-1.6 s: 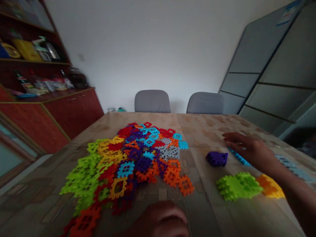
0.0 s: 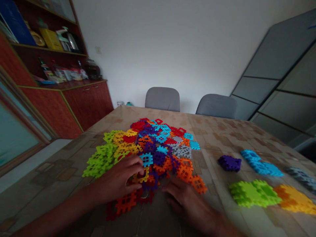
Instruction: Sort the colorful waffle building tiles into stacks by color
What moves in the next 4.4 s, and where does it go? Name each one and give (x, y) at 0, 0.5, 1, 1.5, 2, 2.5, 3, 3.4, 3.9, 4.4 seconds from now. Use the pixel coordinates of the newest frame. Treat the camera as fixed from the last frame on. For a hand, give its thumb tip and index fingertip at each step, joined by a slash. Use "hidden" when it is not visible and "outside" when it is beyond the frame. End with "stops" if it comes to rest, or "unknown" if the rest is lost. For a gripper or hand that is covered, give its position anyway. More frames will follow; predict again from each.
yellow square frame tile: (141, 175) (142, 173) (142, 170) (142, 167) stops
purple square frame tile: (153, 180) (157, 181) (163, 192) (165, 214) (164, 219) (160, 221) (160, 221) (160, 221) (160, 223) (175, 212)
solid purple tile: (159, 158) (159, 158) (159, 158) (159, 158) (160, 158) (177, 177) (186, 215) (191, 220) (203, 212) hidden
purple window tile: hidden hidden hidden hidden hidden hidden (160, 162) (159, 160) (162, 176) (156, 223)
left hand: (140, 180)/(142, 178) (140, 168)/(142, 170) (145, 175)/(154, 170) (164, 227)/(164, 221) outside/(164, 221) (155, 173)/(161, 166) (160, 166)/(163, 160) (160, 164)/(162, 154) (156, 175)/(164, 177) outside
right hand: (171, 199)/(161, 196) (164, 184)/(160, 186) (177, 176)/(172, 170) (176, 170)/(172, 167) (159, 164)/(160, 151) (181, 190)/(177, 164) outside/(175, 195) outside/(181, 210) outside/(167, 227) (186, 228)/(182, 219)

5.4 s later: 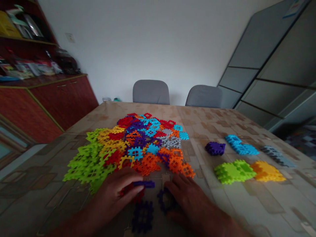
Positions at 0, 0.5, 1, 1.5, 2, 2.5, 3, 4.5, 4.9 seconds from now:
purple window tile: (143, 217) (143, 217) (143, 217) (143, 217) (143, 217) (142, 214) hidden (146, 209) (146, 209)
purple square frame tile: (144, 184) (153, 196) (158, 200) (158, 215) (166, 196) (168, 199) (173, 199) (168, 198) (168, 198)
left hand: (140, 184)/(143, 183) (147, 191)/(153, 186) (155, 196)/(155, 188) (154, 197)/(158, 178) (141, 204)/(148, 196) (142, 204)/(153, 189) (167, 216)/(173, 183) (126, 155)/(125, 158) (143, 146)/(142, 138)
right hand: (169, 219)/(164, 190) (175, 194)/(169, 186) (165, 217)/(158, 188) (163, 216)/(156, 209) (173, 199)/(176, 202) (177, 213)/(177, 203) (189, 219)/(176, 189) (177, 184)/(174, 190) (174, 183)/(170, 186)

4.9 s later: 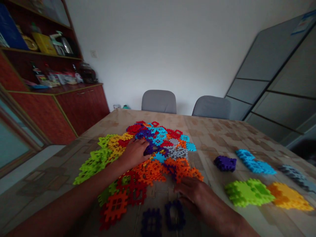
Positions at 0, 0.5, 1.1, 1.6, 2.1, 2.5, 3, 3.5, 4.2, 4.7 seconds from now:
purple window tile: (148, 149) (145, 169) (147, 170) (141, 190) (143, 194) (147, 201) (141, 187) (139, 181) (148, 206) (152, 225)
purple square frame tile: hidden hidden hidden hidden (145, 153) (145, 153) (144, 154) (158, 161) (176, 211) (177, 215)
left hand: (150, 154)/(150, 146) (145, 160)/(152, 149) (148, 178)/(151, 156) (127, 191)/(151, 175) (139, 201)/(150, 176) (138, 213)/(154, 186) (135, 193)/(145, 172) (135, 188)/(142, 170) (139, 214)/(153, 190) outside/(162, 206)
right hand: (182, 198)/(177, 201) (180, 196)/(176, 200) (169, 171)/(164, 172) (170, 172)/(165, 173) (162, 162)/(157, 160) (149, 158)/(146, 153) (142, 157)/(142, 151) (165, 165)/(156, 151) (187, 217)/(177, 195) (191, 229)/(179, 195)

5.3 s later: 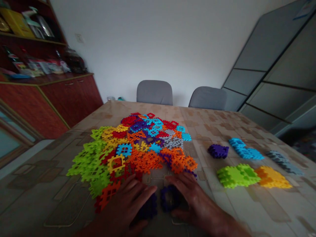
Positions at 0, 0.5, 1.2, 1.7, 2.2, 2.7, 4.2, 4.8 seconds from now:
light blue window tile: (124, 150) (124, 150) (123, 160) (123, 160) (117, 150) (118, 148) (99, 154) (99, 154)
left hand: (138, 215)/(157, 190) (131, 167)/(138, 154) (122, 153)/(128, 144) (124, 163)/(128, 146) (115, 144)/(122, 138) (117, 139)/(121, 134) (125, 154)/(134, 148) (130, 156)/(137, 143)
right hand: (177, 216)/(165, 179) (177, 202)/(167, 186) (177, 194)/(168, 184) (176, 194)/(168, 187) (177, 192)/(169, 186) (178, 190)/(170, 184) (161, 141)/(160, 139) (160, 138)/(162, 137)

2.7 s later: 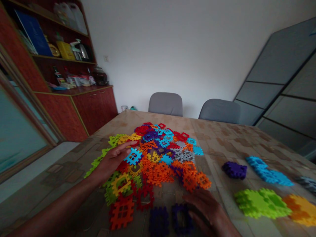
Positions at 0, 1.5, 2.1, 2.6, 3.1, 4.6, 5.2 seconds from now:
light blue window tile: (133, 157) (114, 160) stops
purple square frame tile: hidden (144, 162) (143, 160) (143, 160) (144, 159) (154, 177) (155, 179)
purple square frame tile: hidden (169, 153) (170, 152) (169, 153) (169, 153) (182, 218) (184, 218)
left hand: (134, 148)/(137, 143) (138, 163)/(147, 158) (142, 166)/(150, 152) (142, 165)/(148, 154) (144, 165)/(150, 151) (150, 182)/(159, 168) (150, 185)/(160, 170)
right hand: (191, 210)/(183, 201) (172, 152)/(171, 150) (171, 150)/(173, 148) (169, 155)/(168, 151) (172, 154)/(165, 151) outside/(178, 210) outside/(176, 211)

